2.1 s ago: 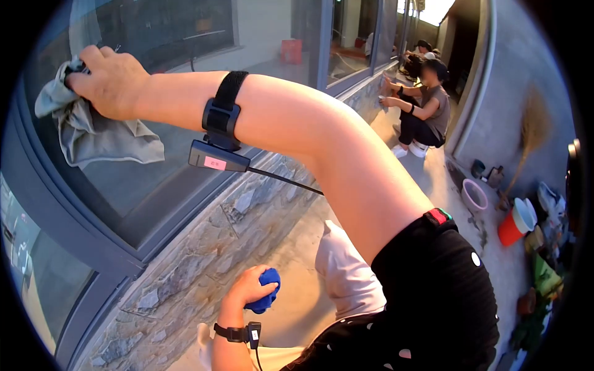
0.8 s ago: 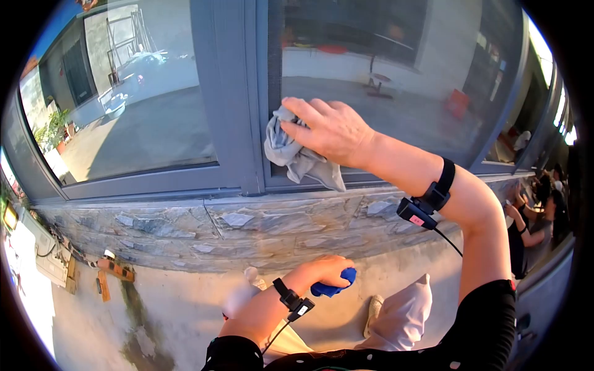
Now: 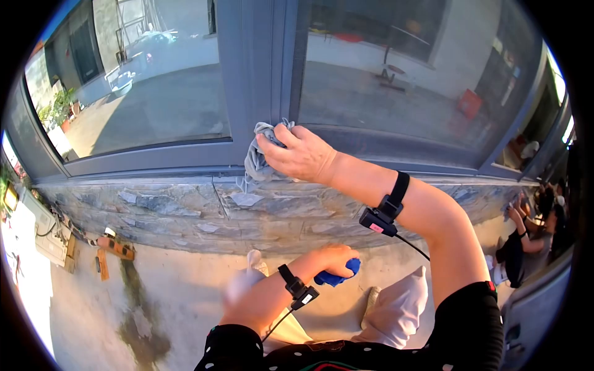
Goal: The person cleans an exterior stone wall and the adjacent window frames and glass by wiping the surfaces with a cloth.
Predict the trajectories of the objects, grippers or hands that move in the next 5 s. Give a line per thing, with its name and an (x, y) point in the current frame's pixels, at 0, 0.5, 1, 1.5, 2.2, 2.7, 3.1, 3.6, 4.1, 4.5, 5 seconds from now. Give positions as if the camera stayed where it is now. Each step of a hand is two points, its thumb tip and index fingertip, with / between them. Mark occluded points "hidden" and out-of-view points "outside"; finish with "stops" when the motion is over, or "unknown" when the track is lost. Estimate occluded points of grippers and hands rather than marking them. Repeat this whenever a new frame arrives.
gray cloth: (261, 156) (252, 35) (244, 174) (236, 114) (350, 171) (303, 160) (400, 175) (361, 176) (396, 182) (435, 180) (371, 188)
right hand: (280, 159)/(271, 151) outside (256, 169)/(250, 161) (246, 126)/(243, 117) (366, 178)/(366, 173) (313, 174)/(304, 160) (415, 176)/(415, 160) (366, 193)/(366, 172) (406, 197)/(405, 179) (438, 192)/(443, 182) (384, 203)/(380, 187)

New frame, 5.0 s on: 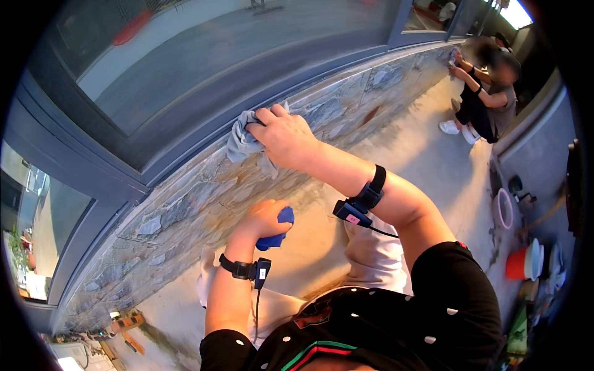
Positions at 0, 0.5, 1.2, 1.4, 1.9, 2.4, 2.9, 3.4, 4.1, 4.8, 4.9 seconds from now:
gray cloth: (245, 138) (365, 66) (340, 73) (304, 89) (183, 176) (121, 231) (237, 140) (107, 223) (183, 215) (116, 200) (111, 201)
blue cloth: (277, 230) (275, 231) (277, 238) (279, 239) (272, 241) (272, 241) (271, 241) (261, 248) (279, 231) (274, 241) (276, 238)
left hand: (289, 226)/(286, 208) (286, 228)/(282, 212) (289, 236)/(286, 218) (290, 236)/(287, 217) (281, 238)/(277, 221) (245, 218)/(263, 206) (277, 236)/(276, 221) (280, 224)/(278, 205) stops
right hand: (270, 144)/(255, 129) (378, 77)/(373, 69) (348, 93)/(348, 80) (317, 113)/(316, 100) (201, 185)/(186, 171) (137, 234)/(130, 231) (258, 141)/(240, 131) (124, 223)/(104, 224) (190, 206)/(168, 191) (132, 203)/(114, 205) (123, 212)/(109, 214)

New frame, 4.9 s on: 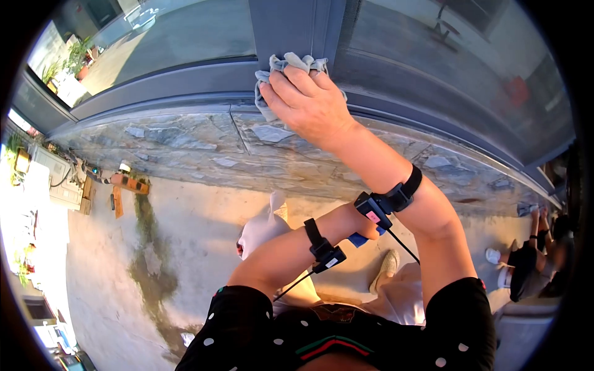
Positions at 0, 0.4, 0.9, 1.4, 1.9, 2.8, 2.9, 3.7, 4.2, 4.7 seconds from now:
gray cloth: (283, 79) (186, 71) (250, 87) (183, 72) (286, 114) (286, 91) (294, 104) (330, 105) (457, 142) (459, 140)
blue cloth: (363, 237) (362, 234) (364, 235) (360, 232) (359, 232) (353, 235) (350, 235) (349, 234) (359, 231) (360, 225)
left hand: (380, 230)/(389, 215) (382, 228)/(389, 212) (372, 234)/(378, 218) (370, 228)/(375, 214) (372, 231)/(379, 215) (373, 230)/(384, 212) (371, 227)/(380, 213) (377, 229)/(385, 214) (371, 234)/(377, 218) (372, 229)/(376, 211)
right hand: (283, 100)/(268, 88) (180, 103)/(177, 101) (257, 106)/(252, 98) (185, 107)/(183, 103) (296, 131)/(285, 116) (292, 117)/(283, 104) (308, 128)/(300, 116) (343, 123)/(339, 105) (465, 157)/(475, 140) (470, 151)/(475, 133)

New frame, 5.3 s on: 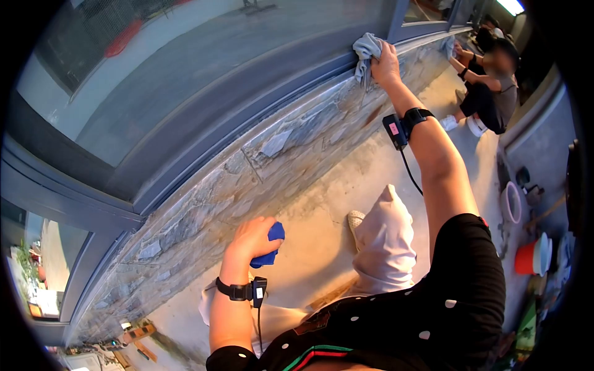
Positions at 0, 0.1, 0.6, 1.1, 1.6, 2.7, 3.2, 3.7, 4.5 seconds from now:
gray cloth: (367, 53) (377, 47) (338, 65) (312, 84) (239, 180) (273, 172) (318, 137) (321, 151) (294, 185)
blue cloth: (270, 246) (271, 244) (281, 252) (278, 247) (272, 255) (278, 252) (284, 254) (281, 253) (289, 266)
left hand: (278, 243)/(274, 224) (280, 240)/(275, 223) (291, 250)/(287, 232) (288, 244)/(283, 224) (279, 253)/(277, 236) (287, 248)/(281, 233) (291, 251)/(287, 237) (288, 251)/(285, 237) (291, 262)/(288, 251)
right hand: (373, 56)/(375, 40) (381, 49)/(385, 37) (345, 75)/(349, 64) (329, 86)/(326, 66) (248, 195)/(244, 168) (271, 163)/(268, 155) (307, 137)/(301, 138) (333, 129)/(320, 124) (300, 166)/(292, 168)

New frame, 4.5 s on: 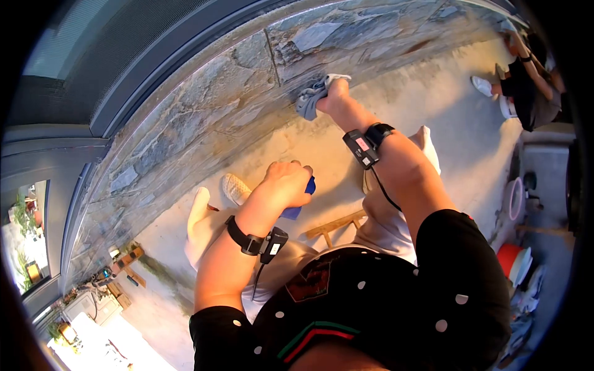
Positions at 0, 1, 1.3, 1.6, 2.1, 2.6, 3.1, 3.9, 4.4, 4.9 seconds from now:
gray cloth: (316, 96) (337, 79) (264, 114) (258, 120) (285, 102) (296, 73) (149, 142) (285, 72) (146, 186) (294, 70)
blue cloth: (299, 198) (300, 218) (300, 219) (300, 219) (300, 220) (294, 221) (283, 224) (283, 227) (284, 234) (252, 236)
left hand: (303, 194)/(301, 179) (303, 203)/(301, 197) (313, 209)/(311, 201) (311, 214)/(308, 204) (298, 207)/(299, 203) (293, 215)/(293, 198) (282, 216)/(281, 201) (279, 214)/(278, 201) (279, 224)/(279, 215) (249, 228)/(245, 214)
right hand: (327, 76)/(316, 75) (350, 58)/(335, 50) (275, 95)/(259, 91) (271, 94)/(253, 92) (295, 86)/(279, 81) (283, 104)/(279, 87) (156, 157)/(142, 158) (295, 82)/(273, 85) (169, 184)/(160, 182) (309, 78)/(286, 83)

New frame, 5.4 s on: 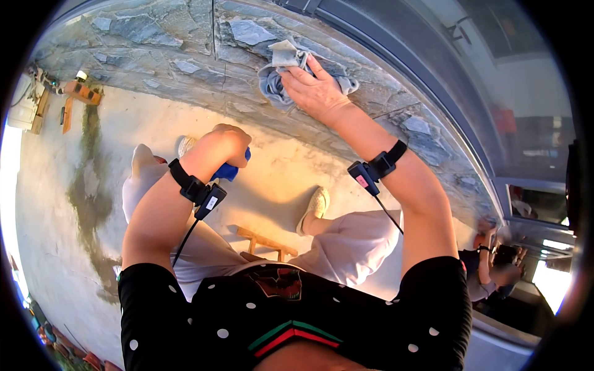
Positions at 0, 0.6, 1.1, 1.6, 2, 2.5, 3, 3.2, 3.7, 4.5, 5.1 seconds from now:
gray cloth: (288, 72) (353, 147) (290, 165) (280, 118) (239, 35) outside (145, 5) (200, 3) (115, 10) (197, 15) (93, 29)
blue cloth: (230, 167) (247, 178) (240, 197) (237, 194) (221, 188) (219, 179) (219, 173) (218, 172) (217, 176) (215, 174) (195, 151)
left hand: (240, 162)/(237, 151) (265, 180)/(277, 159) (252, 200)/(273, 162) (243, 198)/(265, 140) (225, 187)/(232, 171) (224, 179)/(231, 163) (223, 170)/(233, 154) (222, 171)/(230, 153) (222, 175)/(233, 156) (219, 172)/(228, 157) (225, 162)/(223, 155)
right hand: (300, 94)/(286, 82) (377, 162)/(366, 143) (297, 172)/(289, 122) (273, 108)/(288, 93) (243, 57)/(211, 46) (197, 20)/(166, 14) (156, 8)/outside (209, 10)/outside (122, 11)/outside (196, 44)/(177, 41) (95, 32)/(87, 33)

